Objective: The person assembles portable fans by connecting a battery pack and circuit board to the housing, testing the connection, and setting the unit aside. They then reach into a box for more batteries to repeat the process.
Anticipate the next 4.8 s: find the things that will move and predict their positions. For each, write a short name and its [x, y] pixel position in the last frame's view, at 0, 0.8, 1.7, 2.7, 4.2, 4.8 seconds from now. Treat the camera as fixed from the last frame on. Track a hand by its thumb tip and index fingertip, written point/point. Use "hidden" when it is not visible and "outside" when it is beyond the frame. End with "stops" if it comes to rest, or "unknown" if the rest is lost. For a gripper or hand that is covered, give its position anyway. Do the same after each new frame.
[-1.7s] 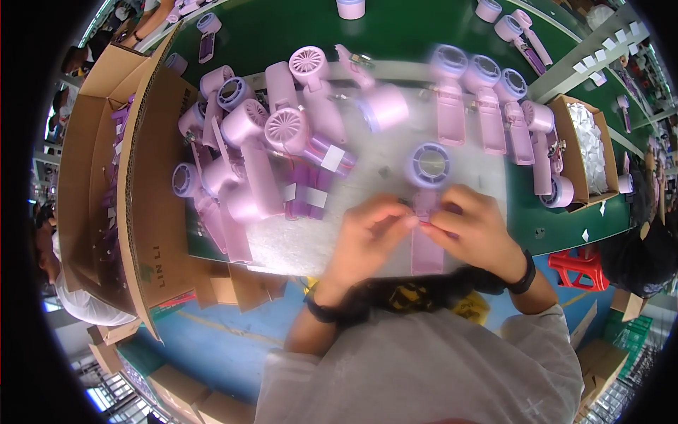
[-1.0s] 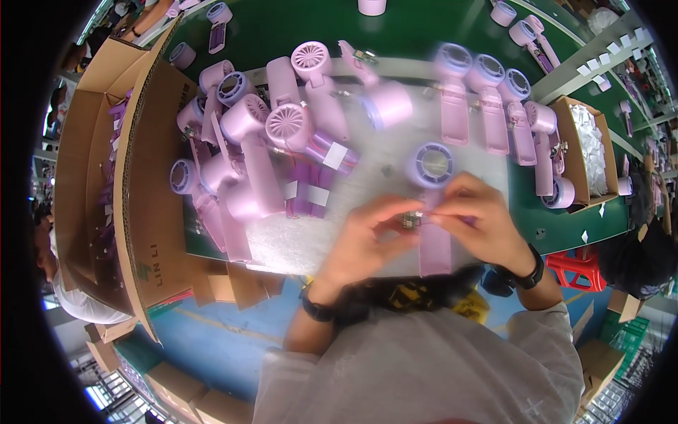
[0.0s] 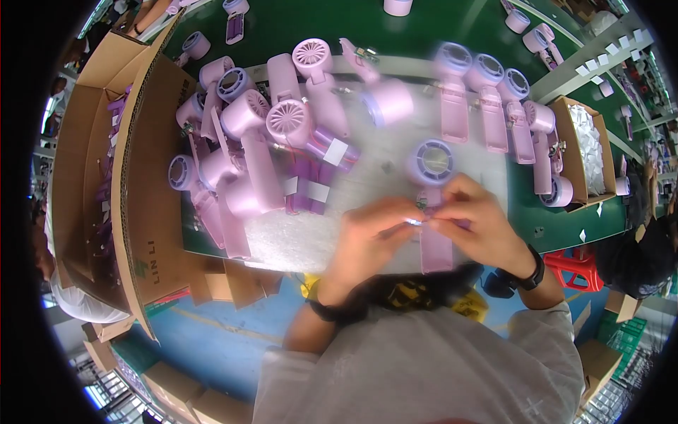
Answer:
left hand: [416, 232]/[418, 210] [408, 226]/[418, 202] [410, 228]/[419, 209] [417, 228]/[424, 191] [409, 225]/[431, 203] [413, 228]/[434, 205]
right hand: [434, 227]/[434, 220] [430, 226]/[422, 203] [425, 221]/[423, 203] [433, 219]/[438, 208] [476, 234]/[474, 226] [480, 236]/[476, 225]

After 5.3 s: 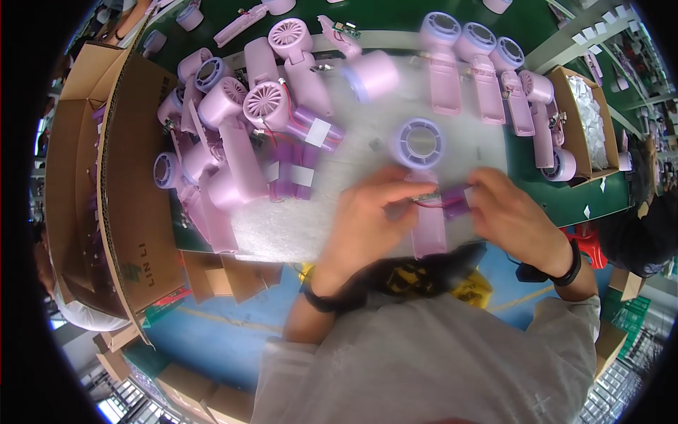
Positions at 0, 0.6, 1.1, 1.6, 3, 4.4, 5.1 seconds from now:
purple battery pack: [461, 200] [464, 200] [465, 202] [467, 200] [472, 243] [434, 234] [429, 231]
left hand: [411, 209]/[431, 184] [413, 209]/[434, 185] [415, 208]/[436, 185] [418, 208]/[437, 184] [423, 210]/[434, 183] [416, 216]/[433, 190] [420, 230]/[427, 184]
right hand: [483, 215]/[481, 203] [484, 209]/[495, 199] [479, 212]/[483, 198] [570, 146]/[581, 126] [478, 278]/[450, 208] [442, 260]/[446, 235] [427, 257]/[424, 205]

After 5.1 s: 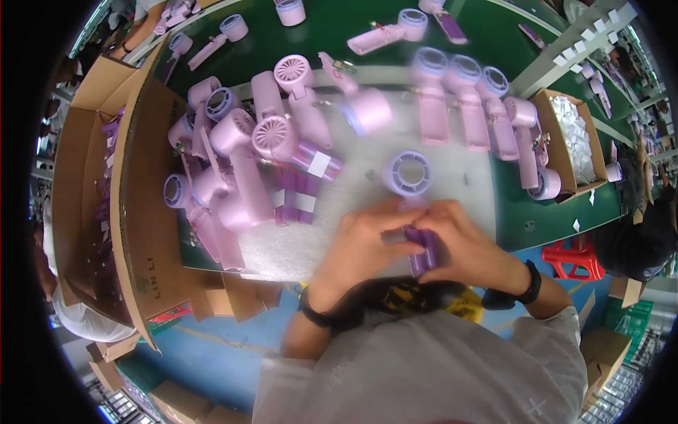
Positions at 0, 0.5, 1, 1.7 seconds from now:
pink fan housing with lavender ring: [414, 206] [428, 201] [384, 9] [404, 12]
purple battery pack: [424, 250] [442, 246] [433, 124] [413, 28]
pink fan housing with lavender ring: [391, 33] [391, 33] [391, 33] [455, 21]
left hand: [415, 248]/[420, 204] [433, 244]/[436, 204] [440, 227]/[442, 197] [441, 214]/[443, 201]
right hand: [423, 274]/[418, 225] [423, 270]/[429, 219] [390, 26]/[395, 14] [456, 20]/[461, 13]

